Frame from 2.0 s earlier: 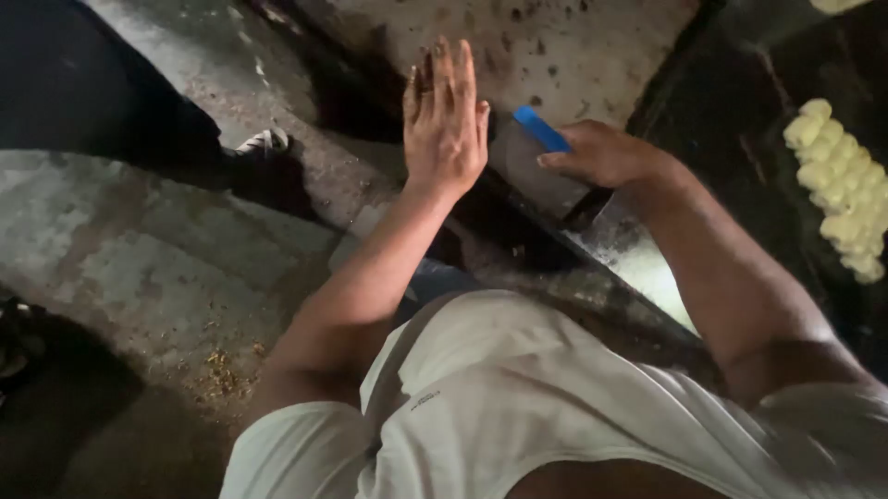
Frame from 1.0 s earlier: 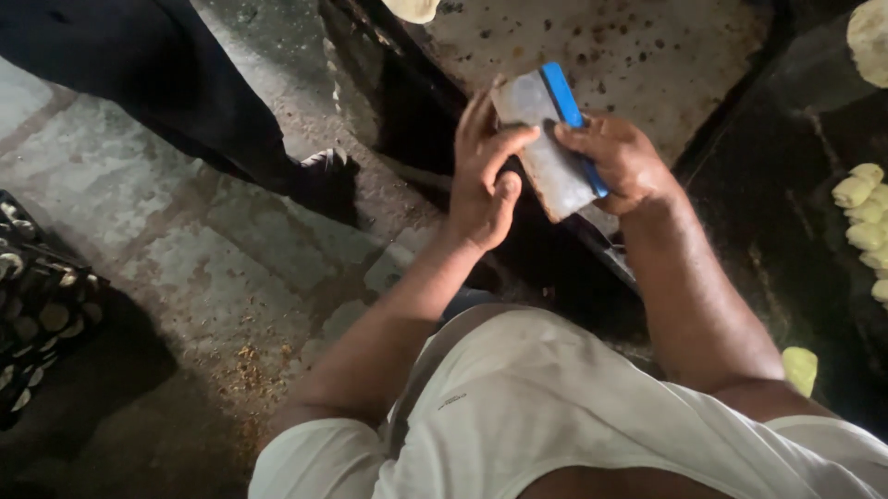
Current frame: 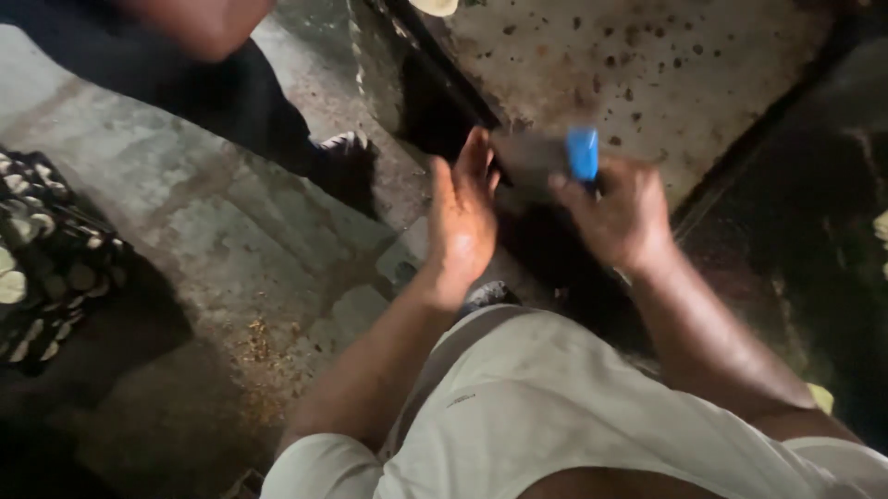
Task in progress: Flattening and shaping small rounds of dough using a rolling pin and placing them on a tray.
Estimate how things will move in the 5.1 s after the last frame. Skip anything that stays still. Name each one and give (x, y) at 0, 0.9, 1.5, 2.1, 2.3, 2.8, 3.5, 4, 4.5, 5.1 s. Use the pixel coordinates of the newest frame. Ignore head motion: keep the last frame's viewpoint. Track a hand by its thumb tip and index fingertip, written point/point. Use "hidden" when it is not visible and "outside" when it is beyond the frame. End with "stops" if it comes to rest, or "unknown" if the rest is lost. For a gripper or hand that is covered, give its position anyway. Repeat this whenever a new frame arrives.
metal dough scraper with blue handle: (548, 159) (540, 158) (595, 205) (633, 135) (635, 117) (726, 89) (540, 156) (529, 158) (531, 146) (723, 189)
left hand: (434, 166)/(478, 133) (496, 162)/(499, 136) (426, 155)/(506, 94) (549, 173)/(487, 48) (538, 139)/(546, 123) (470, 188)/(456, 172) (389, 137)/(476, 111) (494, 180)/(502, 107) (489, 170)/(469, 116) (499, 206)/(470, 153)
right hand: (558, 179)/(583, 185) (539, 171)/(552, 168) (600, 181)/(605, 184) (630, 129)/(634, 123) (611, 135)/(614, 138) (720, 94)/(716, 89) (559, 149)/(563, 150) (545, 152)/(542, 128) (536, 157)/(548, 160) (710, 194)/(705, 206)

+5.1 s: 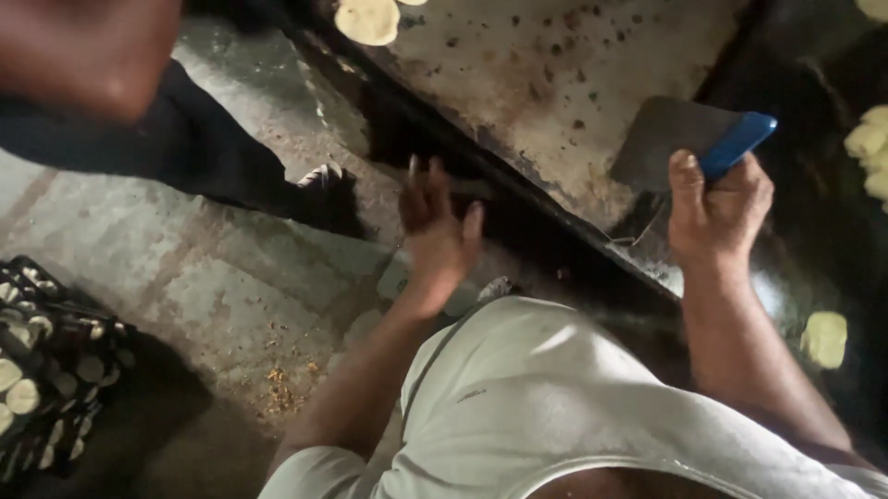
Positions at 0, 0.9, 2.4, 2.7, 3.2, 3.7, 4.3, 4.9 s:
metal dough scraper with blue handle: (687, 143) (878, 298) outside stops
pale dough round: (824, 338) (824, 338) (824, 338) (824, 338) (752, 318) (599, 142) (548, 132) (548, 132)
left hand: (478, 205)/(434, 161) (549, 161)/(535, 137) (558, 260)/(563, 217) (391, 279)/(372, 264) (389, 288)/(368, 260) (484, 186)/(485, 134) (491, 145)/(476, 97) (465, 149)/(453, 167)
right hand: (680, 148)/(681, 160) (843, 311)/(838, 326) (874, 367)/(875, 357) (765, 291)/(781, 275) (756, 317)/(771, 311) (619, 174)/(603, 170) (682, 225)/(670, 209) (790, 318)/(788, 311)

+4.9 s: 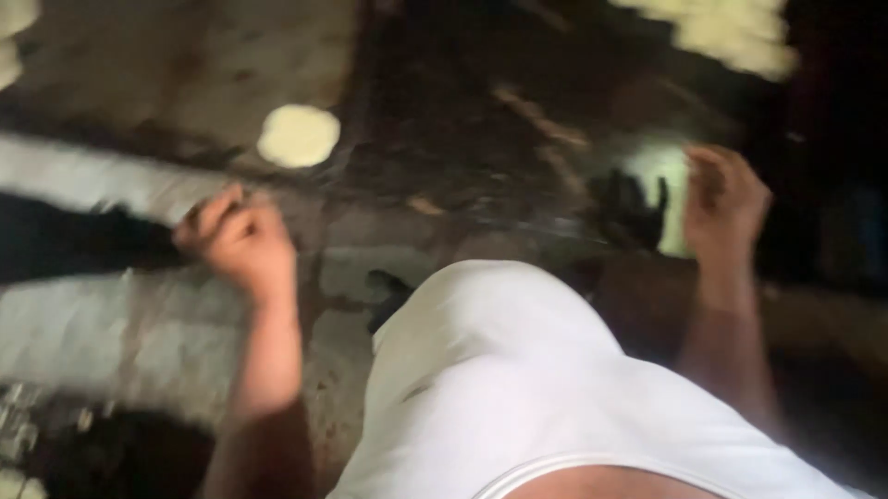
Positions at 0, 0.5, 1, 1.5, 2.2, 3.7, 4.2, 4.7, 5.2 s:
dark wooden rolling pin: hidden (809, 99) (860, 136) outside (655, 141) (500, 106) (581, 160) (570, 212) (529, 222)
pale dough round: hidden (853, 54) (853, 54) (853, 54) (853, 54) (613, 192) (608, 189) (608, 189) (597, 177)
left hand: (261, 201)/(264, 224) (273, 205)/(258, 188) (447, 202)/(416, 162) (698, 158)/(659, 95) (536, 166)/(498, 102) (477, 134)/(446, 87) (559, 161)/(542, 112) (535, 227)/(556, 181) (500, 229)/(512, 185)
right hand: (713, 162)/(707, 155) (757, 174)/(828, 148) (851, 226)/(859, 215) outside (731, 219)/(736, 191) (570, 240)/(590, 189) (708, 147)/(705, 143) (664, 188)/(663, 177) (627, 160)/(628, 126)

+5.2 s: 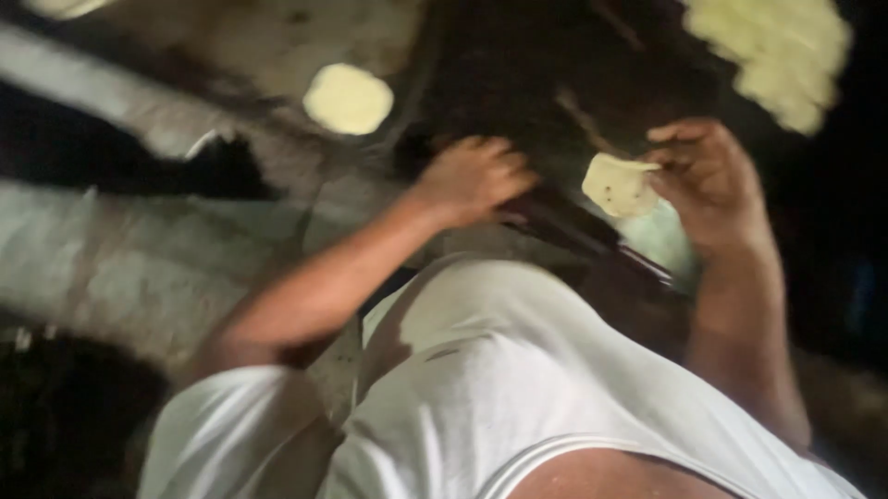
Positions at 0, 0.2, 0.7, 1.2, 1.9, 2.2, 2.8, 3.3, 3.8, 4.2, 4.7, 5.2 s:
dark wooden rolling pin: (541, 215) (531, 225) (531, 220) (549, 158) (562, 133) (558, 120) (543, 113) (648, 161) (610, 218) (554, 201) (526, 195) (550, 199)
pale dough round: (619, 184) (477, 121) (380, 50) stops
pale dough round: hidden hidden hidden hidden hidden (799, 99) (659, 187) (660, 195) (660, 195) (638, 168) outside outside
pale dough round: hidden hidden hidden hidden hidden hidden hidden hidden hidden (759, 77) (759, 77) (737, 115)
left hand: (509, 217)/(531, 175) (530, 186)/(532, 149) (509, 211)/(521, 194) (522, 184)/(523, 131) (535, 156)/(528, 107) (529, 146)/(517, 103) (521, 139)/(506, 94) (626, 147)/(616, 110) (581, 225)/(615, 189) (522, 212)/(538, 166) (502, 195)/(517, 171) (517, 214)/(534, 165)
right hand: (654, 173)/(665, 138) (515, 100)/(512, 51) (472, 27)/outside (785, 191)/(765, 182) (745, 181)/(743, 164) (792, 114)/(816, 90) (623, 222)/(665, 172) (762, 173)/(757, 170) (685, 194)/(693, 167) (649, 146)/(662, 128) (404, 8)/outside (708, 118)/(710, 91)

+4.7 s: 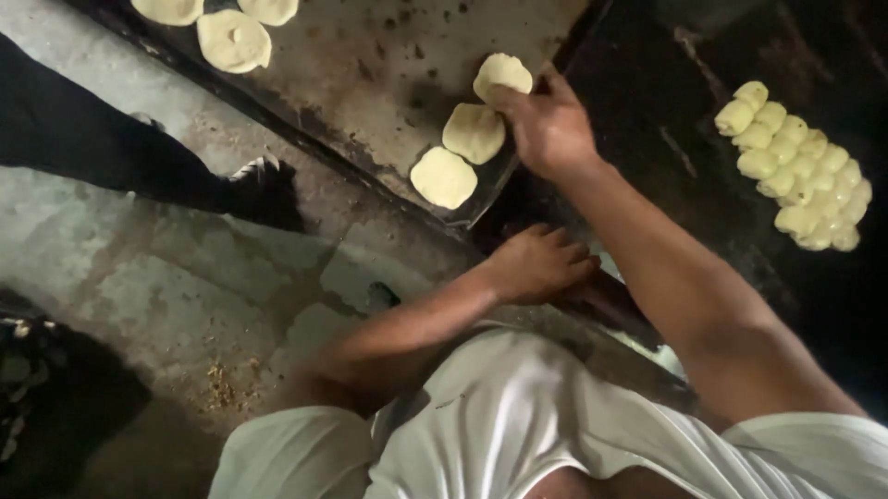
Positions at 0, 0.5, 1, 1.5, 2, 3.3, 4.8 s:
dark wooden rolling pin: (597, 288) (622, 297) (639, 249) (653, 263) (684, 306) (613, 298) (698, 300)
pale dough round: (502, 80) (514, 106) stops
pale dough round: (794, 219) (773, 249) (751, 280) (668, 309) (539, 75) stops
left hand: (574, 284)/(590, 264) (586, 304)/(613, 265) (609, 264)/(614, 224) (623, 274)/(632, 238) (678, 302)/(691, 257) (575, 289)/(595, 272) (655, 301)/(674, 258)
right hand: (523, 110)/(498, 91) (749, 244)/(754, 222) (746, 289)/(766, 270) (674, 378)/(689, 320) (777, 347)/(769, 329) (607, 144)/(591, 131) (791, 341)/(788, 343)

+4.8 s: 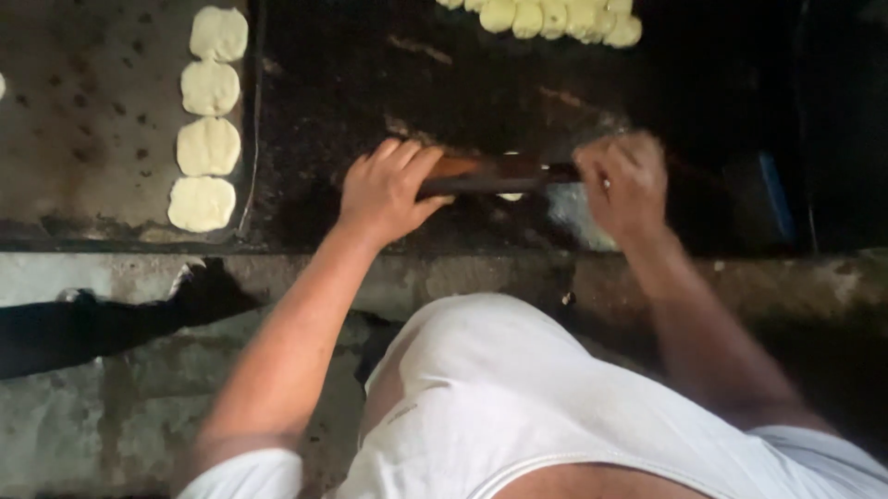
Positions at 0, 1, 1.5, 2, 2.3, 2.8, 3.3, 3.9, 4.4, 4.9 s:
dark wooden rolling pin: (479, 175) (397, 211) (373, 223) (386, 217) (389, 217) (396, 169) (439, 170) (504, 211) (439, 230) (412, 214)
pale dough round: (511, 191) (468, 152) (377, 96) (289, 42) (239, 10) stops
pale dough round: hidden hidden hidden hidden hidden (537, 167) (522, 201) (532, 179) (523, 184) hidden
left hand: (442, 199)/(428, 151) (373, 237)/(365, 189) (359, 246)/(351, 203) (369, 245)/(355, 204) (374, 245)/(357, 197) (388, 204)/(356, 168) (422, 199)/(403, 161) (473, 227)/(479, 176) (408, 251)/(412, 203) (397, 240)/(387, 199)
right hand: (584, 158)/(583, 162) (478, 135)/(478, 119) (277, 13)/(285, 5) unknown

